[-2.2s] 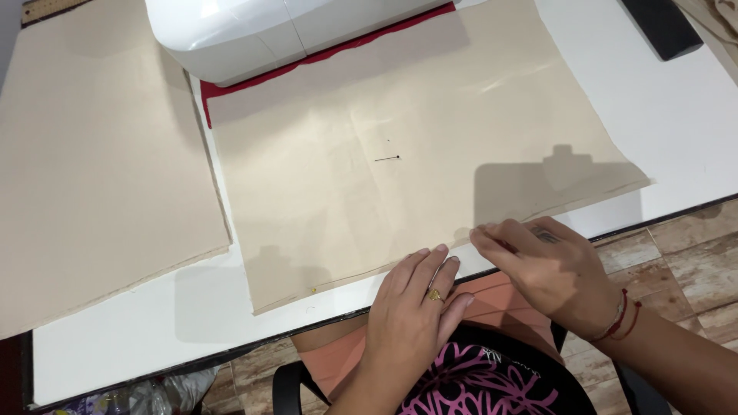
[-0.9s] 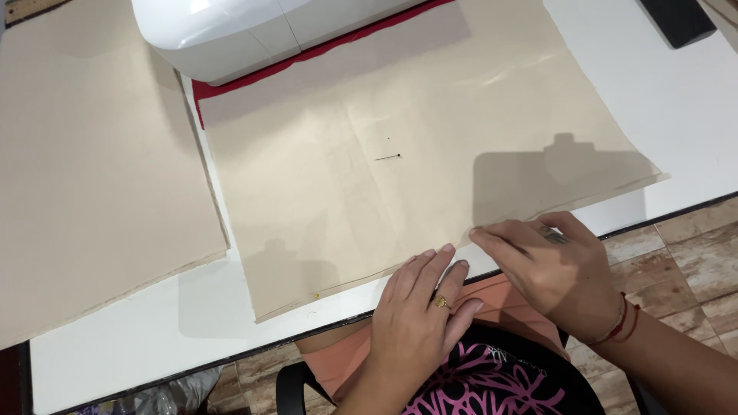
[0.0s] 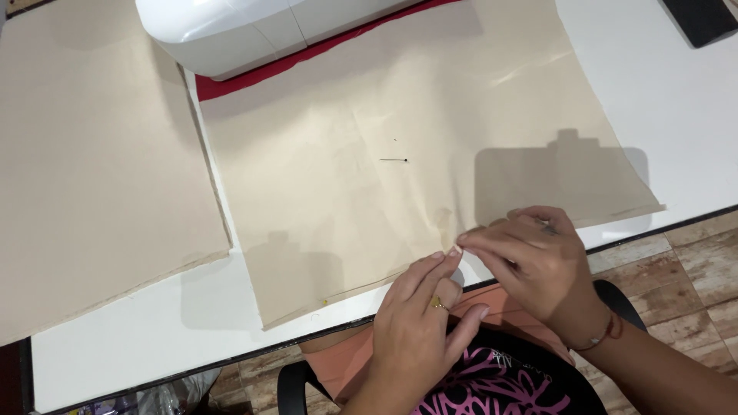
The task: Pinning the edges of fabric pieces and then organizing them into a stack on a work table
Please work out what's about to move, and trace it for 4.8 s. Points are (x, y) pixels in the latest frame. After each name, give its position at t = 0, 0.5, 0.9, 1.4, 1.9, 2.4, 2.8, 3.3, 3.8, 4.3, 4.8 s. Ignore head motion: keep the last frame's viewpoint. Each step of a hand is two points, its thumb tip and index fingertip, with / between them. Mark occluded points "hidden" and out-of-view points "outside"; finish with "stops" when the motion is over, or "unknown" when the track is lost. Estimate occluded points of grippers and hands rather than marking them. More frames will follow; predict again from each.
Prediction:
beige fabric piece: (415, 161) (409, 152) (412, 154) (410, 158) (410, 162) (408, 163) (407, 166) (407, 167) (403, 168) (407, 162) (394, 155)
blue-headed pin: (458, 246) (489, 247) stops
left hand: (485, 300)/(456, 295) (458, 293)/(437, 271) (537, 297)/(516, 254) (553, 282)/(530, 237) (578, 286)/(549, 233) (597, 283)/(568, 223) (613, 282)/(583, 221) (629, 273)/(598, 210) (644, 266)/(616, 204) (648, 255)/(636, 192) (641, 250)/(628, 187)
right hand: (473, 241)/(465, 238) (501, 262)/(475, 233) (535, 245)/(530, 218) (546, 235)/(555, 234) (562, 222)/(570, 225) (585, 218)/(589, 222) (606, 220)/(616, 216) (625, 211)/(628, 201) (630, 204)/(643, 190) (642, 185)/(652, 181) (637, 186)/(641, 169)

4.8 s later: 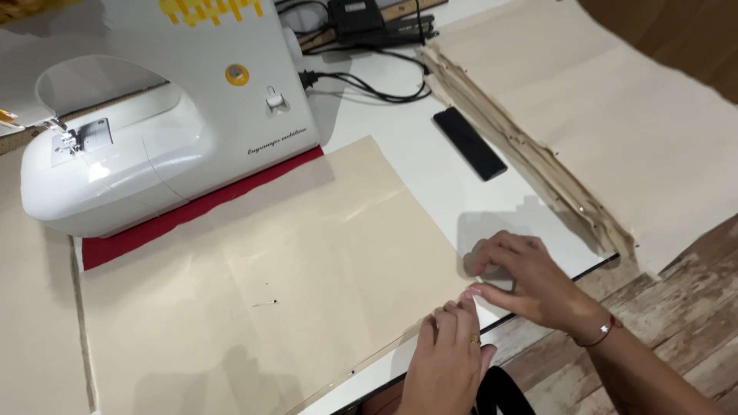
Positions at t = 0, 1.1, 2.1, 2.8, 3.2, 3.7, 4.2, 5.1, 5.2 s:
beige fabric piece: (274, 288) (262, 298) (344, 229) (270, 293) (272, 295) (274, 293) (276, 293) stops
black-headed pin: (269, 302) (272, 307) hidden (476, 290) (470, 297) stops
left hand: (494, 343)/(465, 292) (474, 367)/(485, 348) (490, 342)/(466, 296) (490, 357)/(468, 303) (483, 372)/(465, 319) (485, 368)/(468, 317) stops
right hand: (474, 289)/(475, 274) (280, 309)/(283, 302) (465, 268)/(457, 267) (492, 301)/(477, 293) (486, 303)/(471, 296) (491, 310)/(475, 300) (499, 305)/(476, 299) (507, 295)/(471, 298) (500, 299)/(475, 298)

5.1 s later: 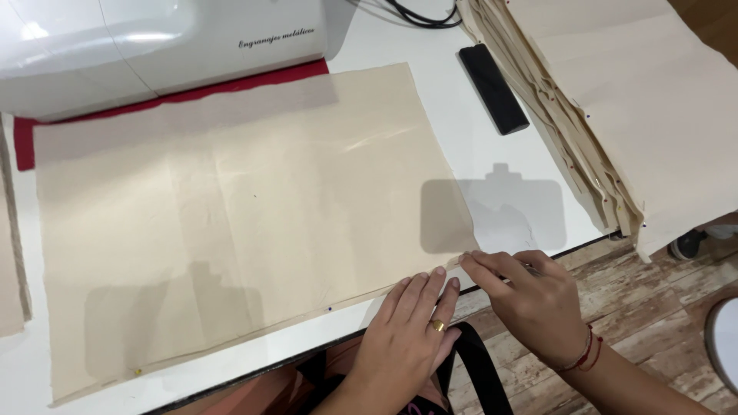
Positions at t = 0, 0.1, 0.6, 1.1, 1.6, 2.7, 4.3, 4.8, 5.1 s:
beige fabric piece: (250, 221) (252, 224) (251, 222) (253, 224) (255, 225) (256, 228) (593, 133) (624, 66) (647, 77)
left hand: (457, 329)/(456, 282) (459, 331)/(457, 282) (458, 328)/(456, 283) (457, 328)/(455, 284) (459, 331)/(452, 289) (456, 331)/(453, 291) (400, 223)/(408, 221) (384, 167)/(400, 125) (456, 179)/(464, 151)
right hand: (500, 262)/(462, 260) (491, 265)/(465, 260) (490, 256)/(464, 258) (483, 259)/(457, 256) (464, 261)/(455, 262) (478, 289)/(467, 266) outside outside outside

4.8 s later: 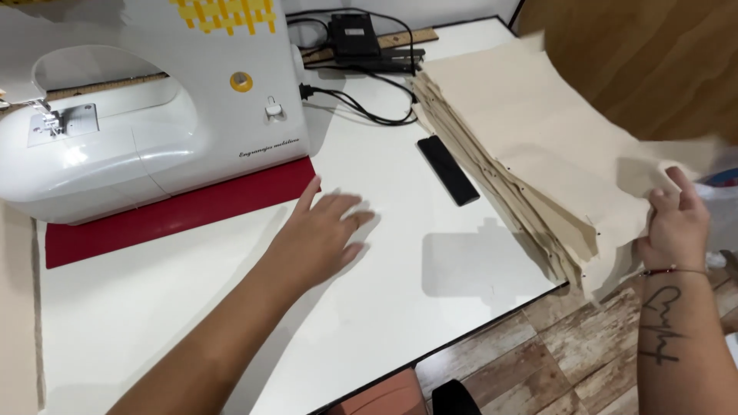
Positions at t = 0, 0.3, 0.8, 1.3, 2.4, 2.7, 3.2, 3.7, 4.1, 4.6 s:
beige fabric piece: (553, 144) (569, 154) (568, 150) (569, 146) (576, 133) (577, 129) (580, 128) (577, 129) (581, 127) (594, 123)
stack of pinned beige fabric: (519, 179) (519, 179) (519, 179) (519, 179) (538, 161) (541, 153) (544, 151) (540, 154) (543, 153) (553, 151)
left hand: (362, 242)/(373, 208) (427, 247)/(430, 223) (483, 329)/(546, 312) (483, 331)/(526, 324) (571, 244)/(587, 242) (572, 245)/(581, 241) (560, 222)/(582, 225) (569, 220)/(569, 221) (559, 221)/(570, 212) (565, 251)/(576, 233)
right hand: (661, 188)/(675, 166) (659, 233)/(703, 208) (598, 246)/(614, 227) (622, 248)/(612, 252) (657, 249)/(635, 241) (639, 252)/(630, 236) (587, 257)/(620, 244) (597, 272)/(609, 264) (581, 281)/(601, 263) (645, 246)/(653, 248)

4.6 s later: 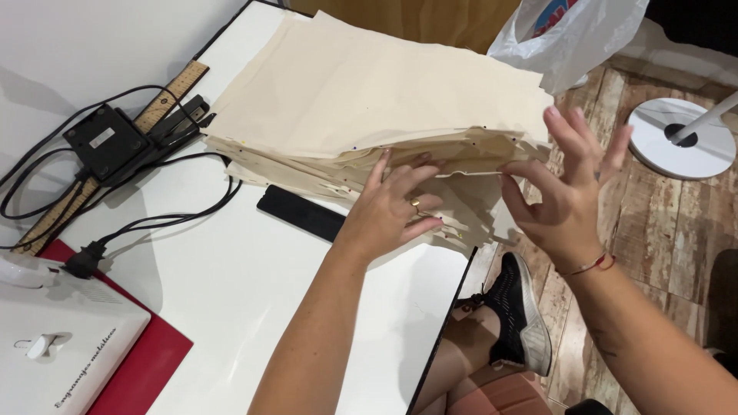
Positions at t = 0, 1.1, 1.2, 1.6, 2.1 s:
left hand: (441, 223)/(438, 199) (423, 175)/(419, 181) (424, 175)/(420, 181) (444, 204)/(434, 182) (429, 194)/(427, 172)
right hand: (499, 170)/(504, 175) (467, 247)/(475, 232) (471, 246)/(474, 233) (491, 200)/(492, 190) (457, 228)/(464, 214)

